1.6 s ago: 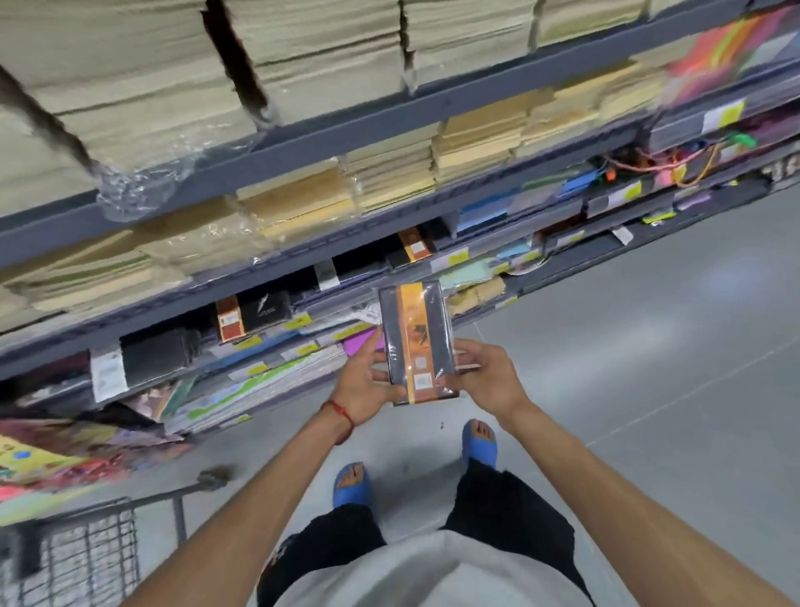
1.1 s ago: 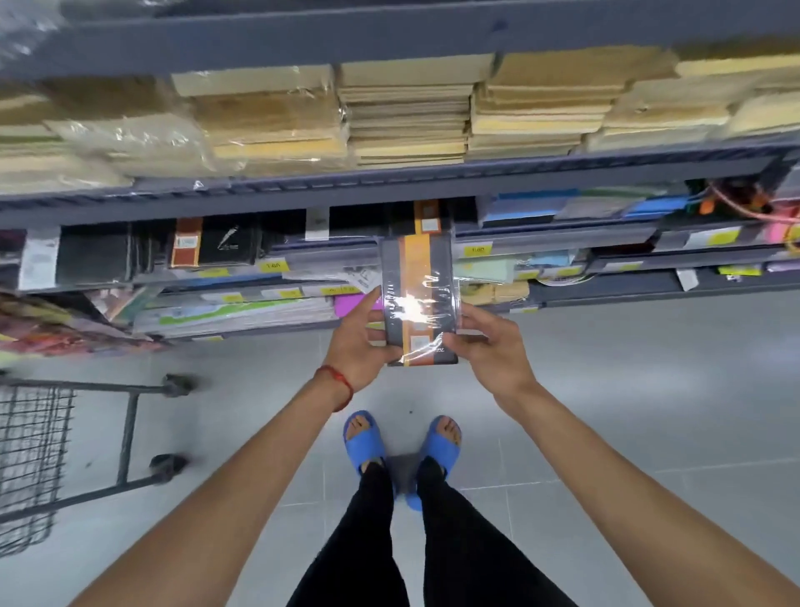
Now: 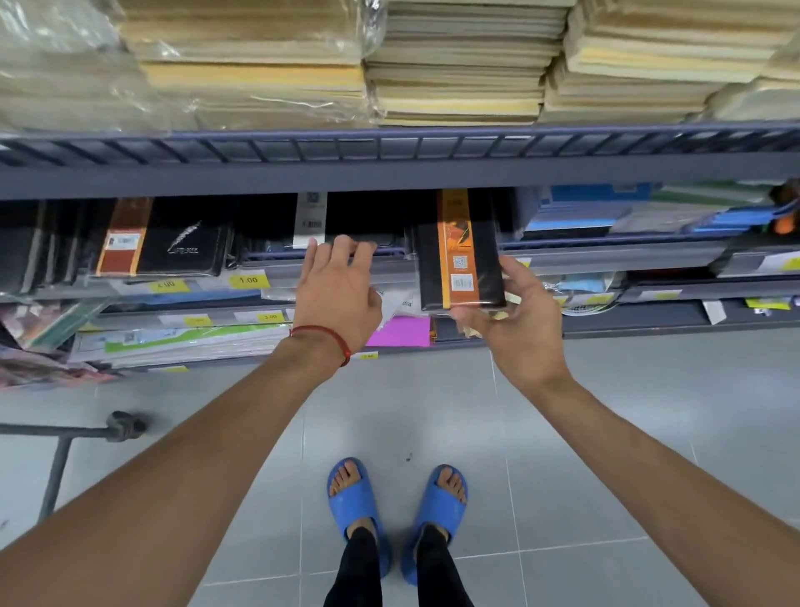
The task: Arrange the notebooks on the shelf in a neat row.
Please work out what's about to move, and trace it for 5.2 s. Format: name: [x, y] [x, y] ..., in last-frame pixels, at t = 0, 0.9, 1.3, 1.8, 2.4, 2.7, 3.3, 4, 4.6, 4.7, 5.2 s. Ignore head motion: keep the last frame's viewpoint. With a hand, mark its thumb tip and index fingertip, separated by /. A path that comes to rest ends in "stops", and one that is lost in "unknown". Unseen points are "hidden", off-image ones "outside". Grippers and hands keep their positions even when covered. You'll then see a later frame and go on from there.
small black notebook with orange band: [459, 248] [448, 224] [448, 223] [449, 220] [449, 219] [449, 218] [447, 214] stops
left hand: [368, 289]/[366, 247] [418, 286]/[378, 220] [445, 265]/[422, 234] [436, 253]/[412, 228] [440, 250]/[411, 234] [440, 247]/[417, 234] [430, 239]/[406, 248] [412, 234]/[407, 252] [408, 233]/[407, 241] [406, 236]/[405, 233] [397, 262]/[393, 222]
right hand: [452, 313]/[481, 263] [459, 270]/[493, 206] [461, 265]/[481, 214] [455, 259]/[482, 228] [459, 253]/[475, 213] [460, 249]/[481, 207] [461, 243]/[482, 220] [472, 234]/[478, 210] [476, 232]/[485, 206] [475, 234]/[483, 208] [490, 281]/[503, 250]

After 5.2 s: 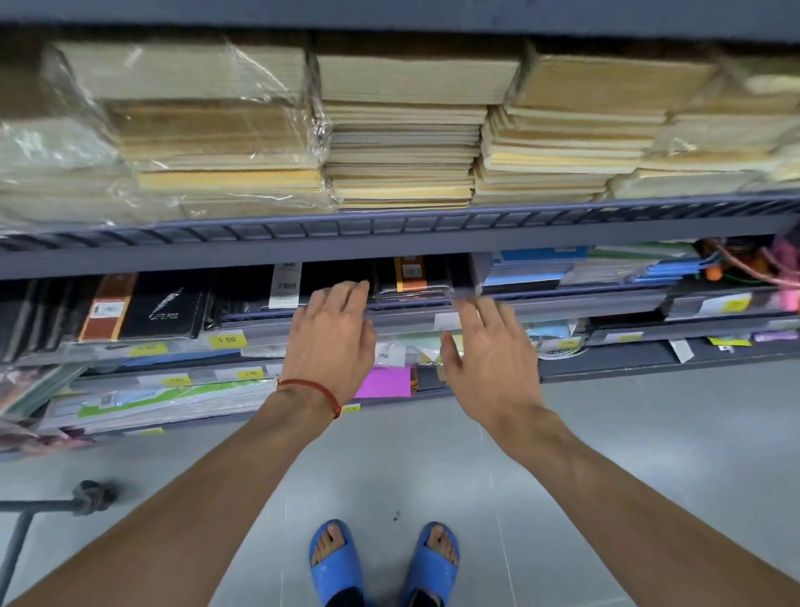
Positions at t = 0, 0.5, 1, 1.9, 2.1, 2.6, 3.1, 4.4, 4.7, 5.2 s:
left hand: [363, 320]/[359, 283] [304, 407]/[291, 360] outside [53, 392]/[30, 325] [105, 374]/[62, 307] [138, 343]/[107, 296] [136, 321]/[109, 303] [143, 315]/[112, 318] [142, 316]/[109, 315] [141, 314]/[119, 308]
right hand: [449, 334]/[460, 306] [418, 441]/[444, 399] outside/[320, 565] [114, 401]/[166, 345] [154, 361]/[206, 303] [131, 350]/[197, 302] [162, 315]/[216, 301] [167, 312]/[232, 279] [174, 313]/[230, 271] [189, 310]/[222, 314]

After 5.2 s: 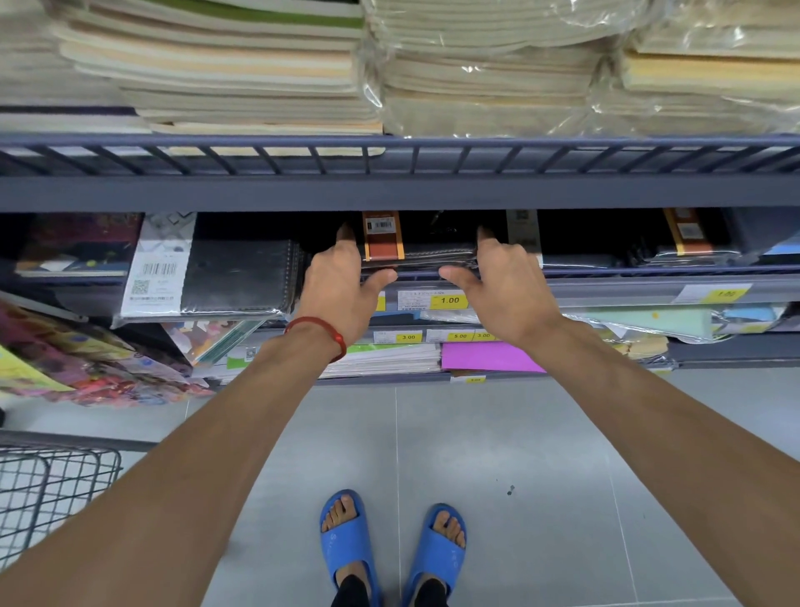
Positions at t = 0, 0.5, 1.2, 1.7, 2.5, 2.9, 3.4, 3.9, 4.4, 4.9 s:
left hand: [392, 266]/[362, 258] [370, 263]/[360, 264] [365, 258]/[354, 277] [391, 263]/[368, 263] [376, 251]/[357, 278] [372, 250]/[350, 282] [371, 281]/[349, 245] [351, 400]/[323, 353] [123, 451]/[124, 385] [45, 386]/[50, 329]
right hand: [443, 264]/[481, 271] [445, 261]/[485, 275] [455, 257]/[486, 270] [443, 267]/[470, 250] [460, 246]/[480, 254] [471, 248]/[485, 215] [501, 292]/[506, 260] [520, 376]/[536, 335] [351, 435]/[392, 381] [201, 408]/[240, 368]

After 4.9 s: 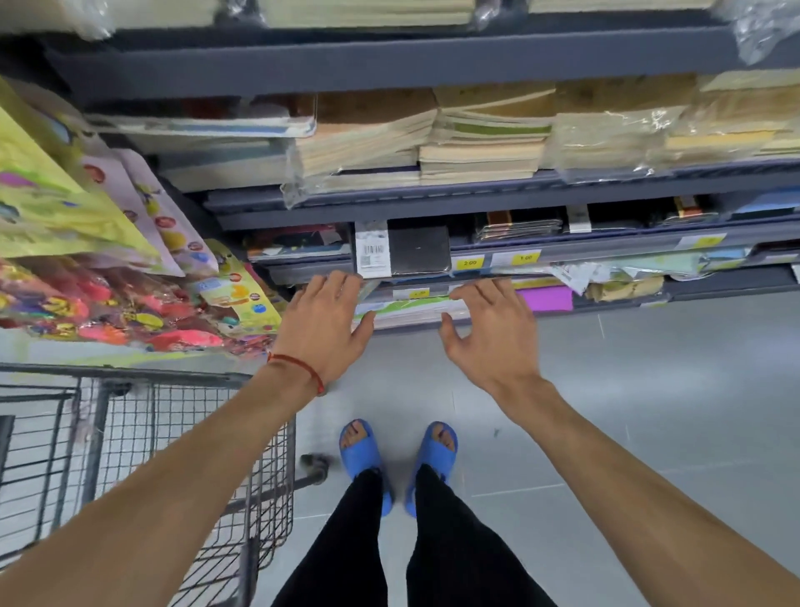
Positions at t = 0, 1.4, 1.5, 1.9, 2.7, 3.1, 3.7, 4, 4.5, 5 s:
stack of black spiral notebooks with white label: [402, 249] [399, 242] [400, 244] [399, 243] [400, 242] [399, 238] [399, 238] [399, 236] stops
left hand: [369, 314]/[354, 287] [386, 258]/[355, 235] [392, 270]/[355, 233] [390, 272]/[367, 236] [394, 276]/[363, 243] [393, 264]/[365, 246] [391, 264]/[366, 244] [387, 257]/[360, 257] [383, 244]/[354, 259] [384, 248]/[356, 252]
right hand: [449, 319]/[457, 301] [409, 256]/[443, 231] [409, 271]/[449, 227] [410, 273]/[432, 223] [408, 275]/[431, 243] [409, 261]/[440, 251] [411, 265]/[434, 231] [411, 257]/[439, 230] [409, 245]/[440, 234] [413, 249]/[447, 211]

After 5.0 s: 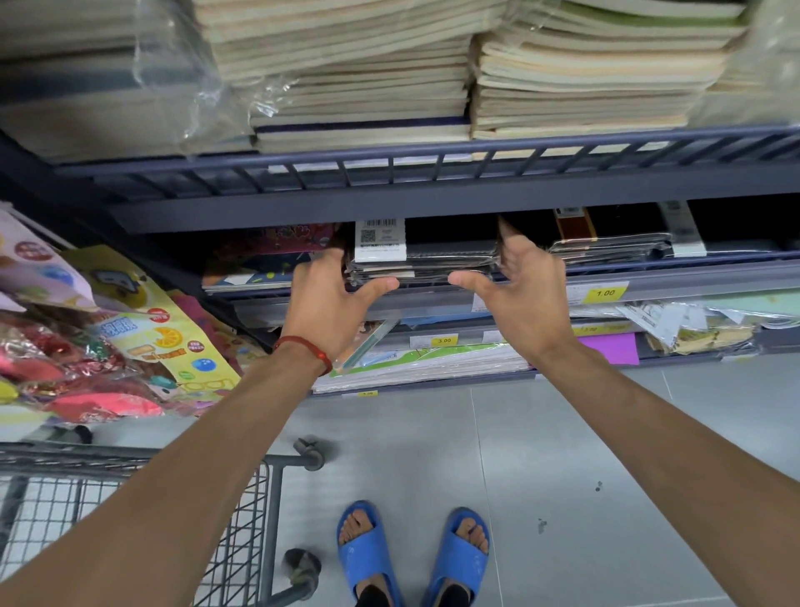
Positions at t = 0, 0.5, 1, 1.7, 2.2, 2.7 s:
left hand: [402, 272]/[360, 280] [407, 260]/[357, 286] [386, 255]/[348, 289] [399, 268]/[357, 285] [397, 253]/[366, 285] [398, 257]/[362, 291]
right hand: [445, 275]/[494, 223] [451, 268]/[501, 267] [466, 255]/[489, 219] [447, 263]/[487, 271] [456, 256]/[503, 271] [459, 260]/[502, 267]

